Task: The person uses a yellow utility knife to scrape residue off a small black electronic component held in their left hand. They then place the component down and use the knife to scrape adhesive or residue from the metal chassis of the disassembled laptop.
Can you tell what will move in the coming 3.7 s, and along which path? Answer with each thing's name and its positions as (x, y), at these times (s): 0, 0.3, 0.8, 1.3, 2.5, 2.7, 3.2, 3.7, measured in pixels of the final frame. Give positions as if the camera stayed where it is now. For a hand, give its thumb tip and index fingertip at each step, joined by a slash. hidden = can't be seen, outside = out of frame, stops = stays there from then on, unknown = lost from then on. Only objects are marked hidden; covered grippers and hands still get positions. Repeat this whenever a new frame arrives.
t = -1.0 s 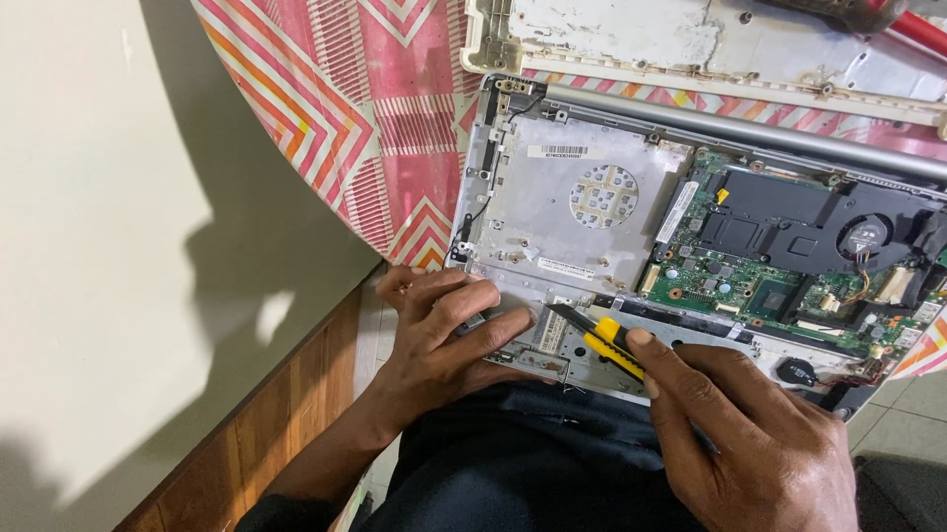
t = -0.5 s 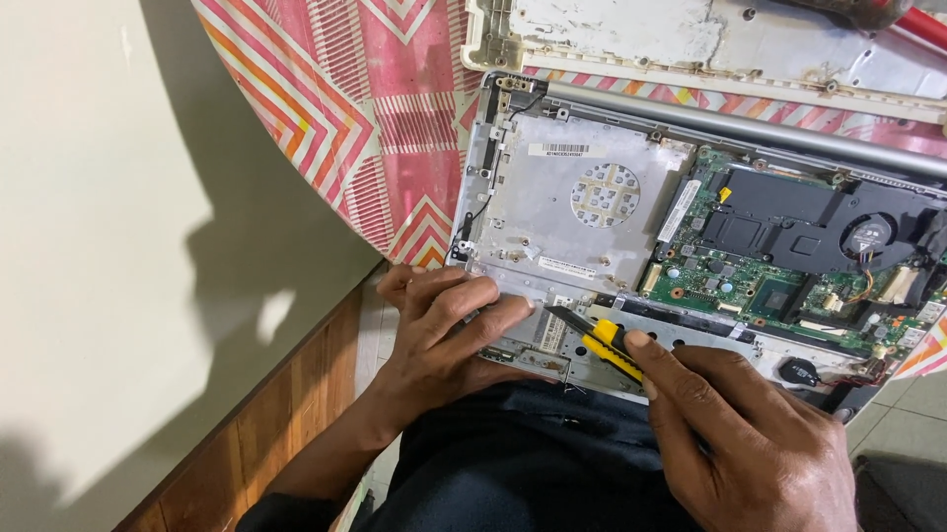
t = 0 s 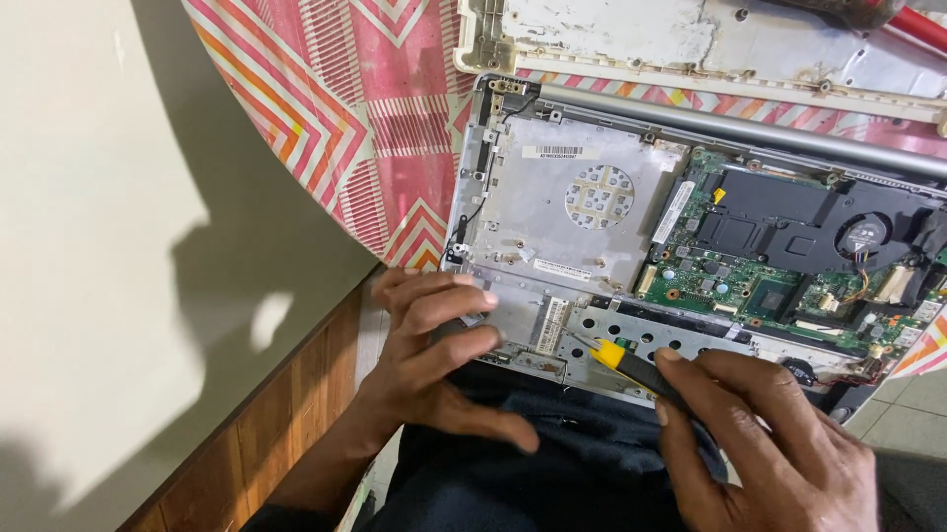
yellow and black utility knife: (639, 371) (670, 370) (649, 393) (620, 383) (589, 357) (582, 353) (583, 355) (584, 360)
small circuit card with white label: (473, 318) (464, 302) (463, 306) (462, 309) (451, 314) stops
left hand: (541, 452)/(496, 341) (519, 337)/(501, 319) (494, 310)/(500, 296) (463, 321)/(423, 306) (508, 373)/(466, 303) (525, 373)/(468, 296) stops
right hand: (667, 404)/(661, 354) (687, 402)/(699, 347) (662, 429)/(647, 388) (663, 418)/(589, 371) (644, 393)/(556, 354) (637, 386)/(552, 348) (624, 384)/(556, 350) (625, 392)/(557, 352)

